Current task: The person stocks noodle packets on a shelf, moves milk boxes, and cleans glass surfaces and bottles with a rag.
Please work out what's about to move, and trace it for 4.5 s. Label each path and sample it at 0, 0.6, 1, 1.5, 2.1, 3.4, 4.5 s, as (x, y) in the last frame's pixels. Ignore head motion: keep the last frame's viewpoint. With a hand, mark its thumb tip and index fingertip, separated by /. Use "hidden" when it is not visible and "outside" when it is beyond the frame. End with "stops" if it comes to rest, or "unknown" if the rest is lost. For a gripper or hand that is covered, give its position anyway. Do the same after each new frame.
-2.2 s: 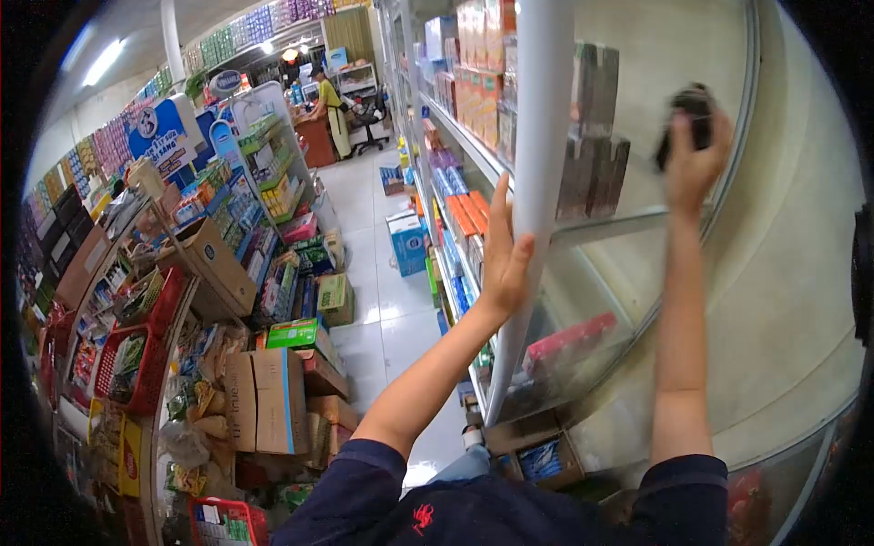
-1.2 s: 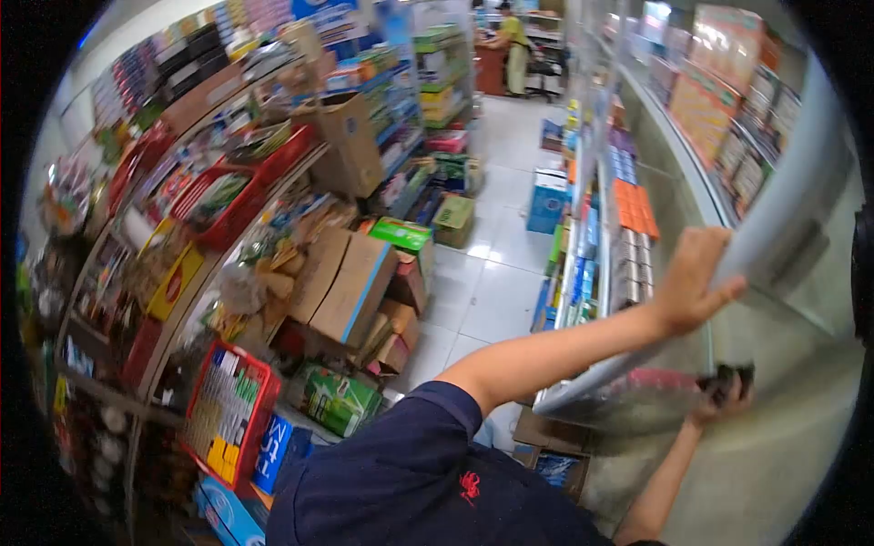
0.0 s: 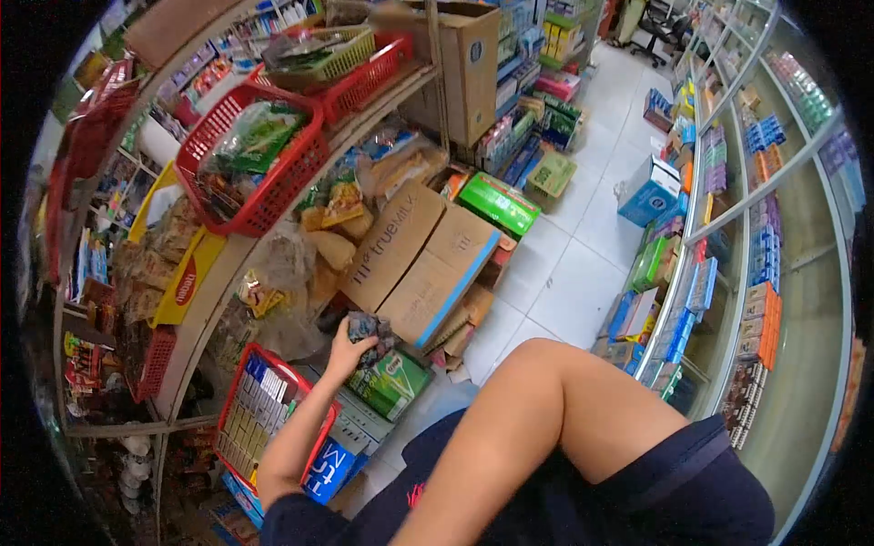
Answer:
dark patterned rag: hidden (426, 293) (420, 267) (426, 260) (450, 253) (421, 197) (535, 168)

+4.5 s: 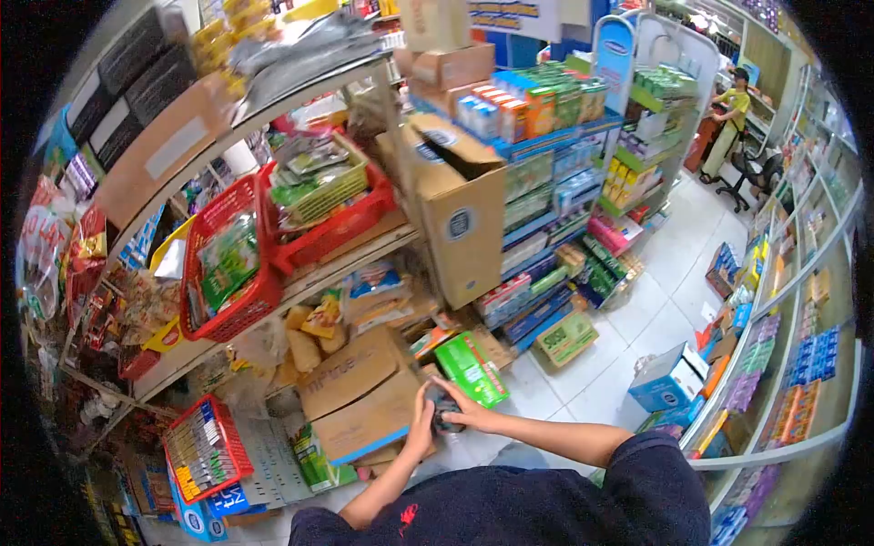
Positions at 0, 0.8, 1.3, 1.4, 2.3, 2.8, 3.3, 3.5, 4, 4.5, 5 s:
dark patterned rag: (442, 407) (505, 164) (448, 158) (436, 152) (420, 167) (457, 208) (460, 263) (470, 294) (482, 211) (499, 216) (454, 147)
left hand: (432, 398)/(427, 381) (742, 389)/(745, 377) (486, 182)/(481, 170) (477, 182)/(469, 171) (473, 189)/(472, 175) (462, 150)/(456, 138) (477, 171)/(479, 163) (472, 165)/(479, 165) (460, 148)/(472, 163) (458, 146)/(470, 163) (451, 153)/(437, 145)
right hand: (441, 416)/(439, 377) (519, 176)/(505, 144) (454, 150)/(447, 146) (449, 145)/(438, 140) (414, 167)/(407, 155) (457, 208)/(445, 195) (462, 274)/(451, 268) (476, 302)/(467, 298) (489, 218)/(481, 201) (507, 225)/(503, 207) (453, 162)/(452, 155)

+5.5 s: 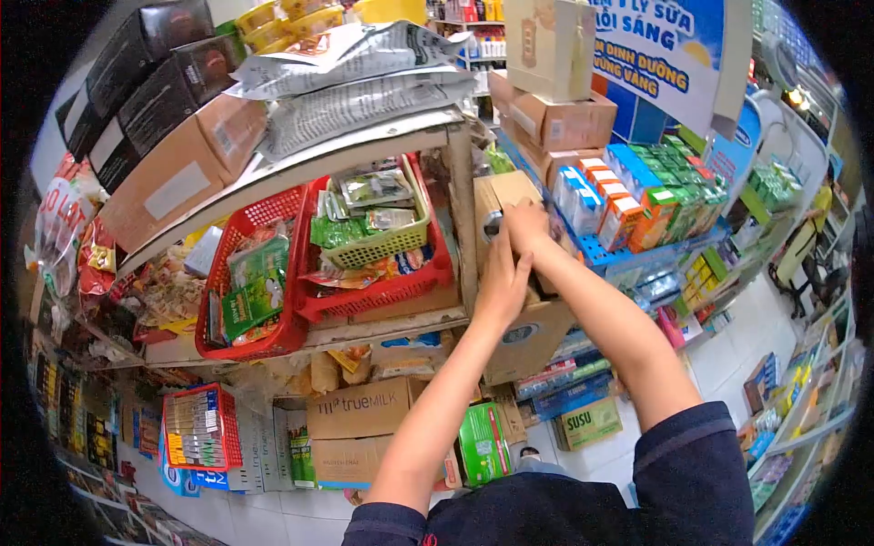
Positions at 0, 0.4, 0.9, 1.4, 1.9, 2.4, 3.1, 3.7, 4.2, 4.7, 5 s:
dark patterned rag: (494, 222) (557, 207) (529, 245) (515, 235) (489, 185) (517, 226) (489, 242) (487, 247) (485, 251) (513, 332) (496, 357)
left hand: (527, 251)/(501, 222) (530, 255)/(508, 230) (541, 281)/(535, 271) (538, 285)/(530, 263) (540, 277)/(530, 264) (541, 291)/(534, 279) (534, 321)/(532, 300) (533, 319)/(532, 302) (532, 326)/(527, 305) (529, 284)/(531, 260) (542, 297)/(547, 284)
right hand: (509, 221)/(513, 215) (537, 180)/(541, 174) (543, 259)/(527, 235) (528, 227)/(520, 222) (494, 178)/(489, 175) (522, 230)/(516, 220) (491, 252)/(479, 227) (471, 187)/(458, 174) (488, 258)/(476, 240) (517, 349)/(505, 337) (503, 371)/(494, 369)

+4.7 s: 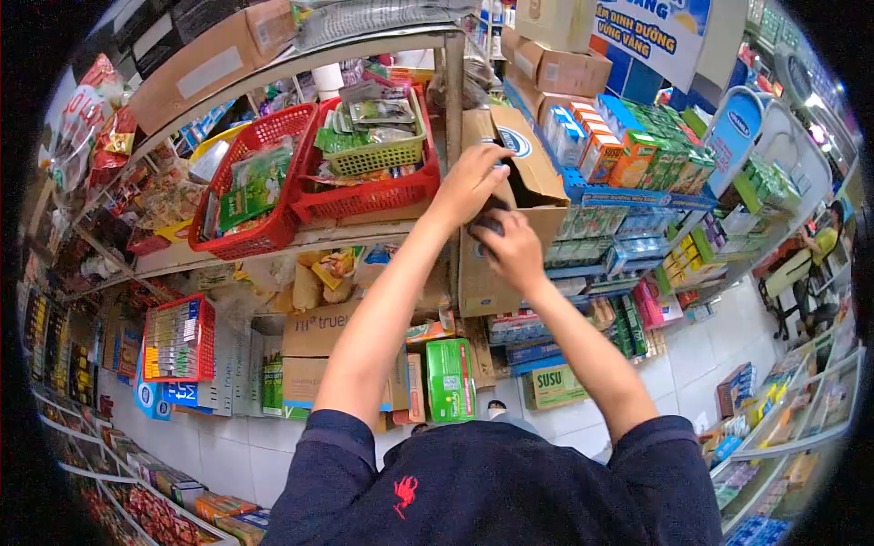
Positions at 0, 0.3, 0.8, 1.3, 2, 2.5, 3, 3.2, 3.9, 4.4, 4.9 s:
dark patterned rag: (488, 229) (472, 272) (478, 320) (532, 246) (487, 307) (452, 228) (457, 279) (451, 304) (456, 259) (497, 358) (556, 214)
left hand: (504, 175)/(509, 157) (518, 202)/(525, 194) (515, 183)/(521, 182) (517, 181)/(523, 190) (488, 266)/(487, 231) (457, 244)/(437, 222) (460, 287)/(448, 274) (458, 310)/(450, 301) (464, 275)/(457, 262) (487, 363)/(492, 342) (527, 209)/(536, 182)
right hand: (490, 248)/(479, 232) (477, 287)/(468, 283) (487, 334)/(480, 331) (522, 256)/(527, 236) (482, 306)/(490, 286) (489, 198)/(498, 172) (496, 191)/(498, 179) (496, 191)/(497, 180) (501, 194)/(502, 187) (501, 201)/(506, 188) (550, 233)/(562, 191)

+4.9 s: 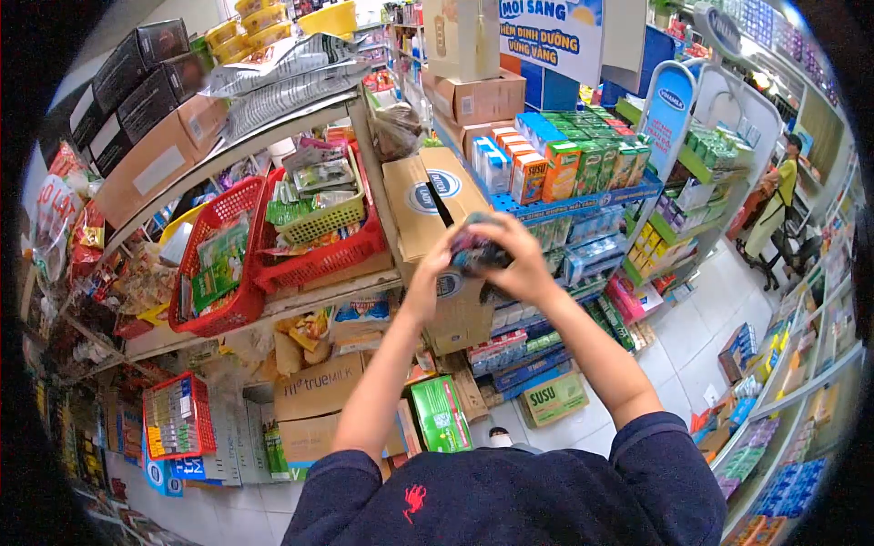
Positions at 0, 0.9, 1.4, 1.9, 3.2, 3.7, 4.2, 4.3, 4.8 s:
dark patterned rag: (477, 248) (430, 190) (419, 151) (435, 193) (428, 207) (407, 178) hidden hidden hidden
left hand: (447, 251)/(455, 221) (451, 219)/(452, 224) (451, 219)/(446, 224) (453, 218)/(449, 215) (418, 235)/(426, 201) (416, 186)/(413, 182) (408, 149)/(406, 150) (408, 151)/(407, 153) (425, 198)/(422, 195)
right hand: (475, 268)/(475, 226) (440, 180)/(437, 174) (426, 150)/(425, 146) (441, 199)/(443, 189) (432, 205)/(423, 194) (439, 233)/(438, 181) (431, 242)/(439, 177) stops

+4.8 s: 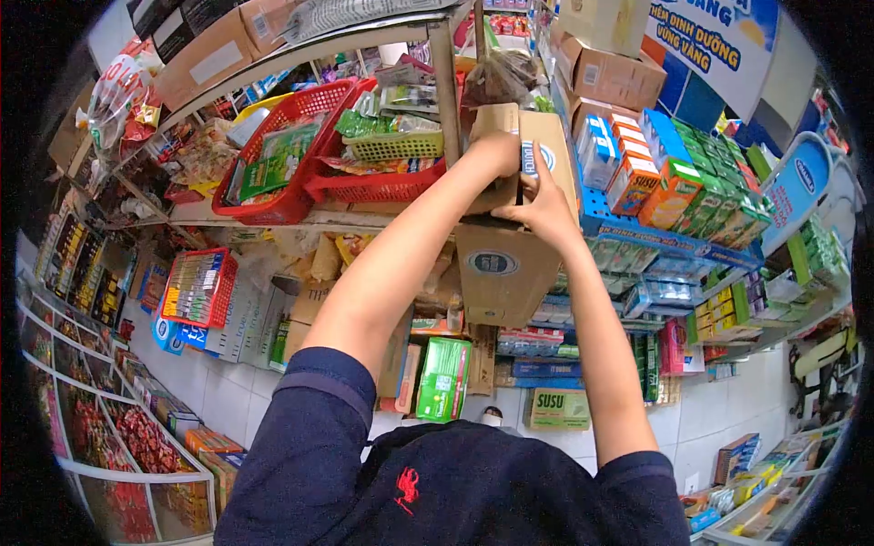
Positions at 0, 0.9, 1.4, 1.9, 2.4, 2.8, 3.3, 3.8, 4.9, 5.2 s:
dark patterned rag: hidden (522, 309) (521, 281) (524, 259) (508, 271) (480, 312) (428, 284) (461, 264) (491, 347) (492, 342)
left hand: (509, 161)/(508, 156) (509, 339)/(526, 291) (555, 223)/(567, 200) (539, 215)/(542, 203) (509, 220)/(528, 204) (508, 216)/(527, 203) (433, 302)/(425, 264) (460, 278)/(454, 251) (489, 345)/(493, 343) (477, 330)/(489, 329)
right hand: (495, 212)/(537, 144) (506, 332)/(536, 289) (527, 301)/(523, 283) (517, 280)/(525, 255) (499, 287)/(512, 266) (479, 326)/(483, 307) (425, 299)/(442, 272) (475, 216)/(494, 199) stops

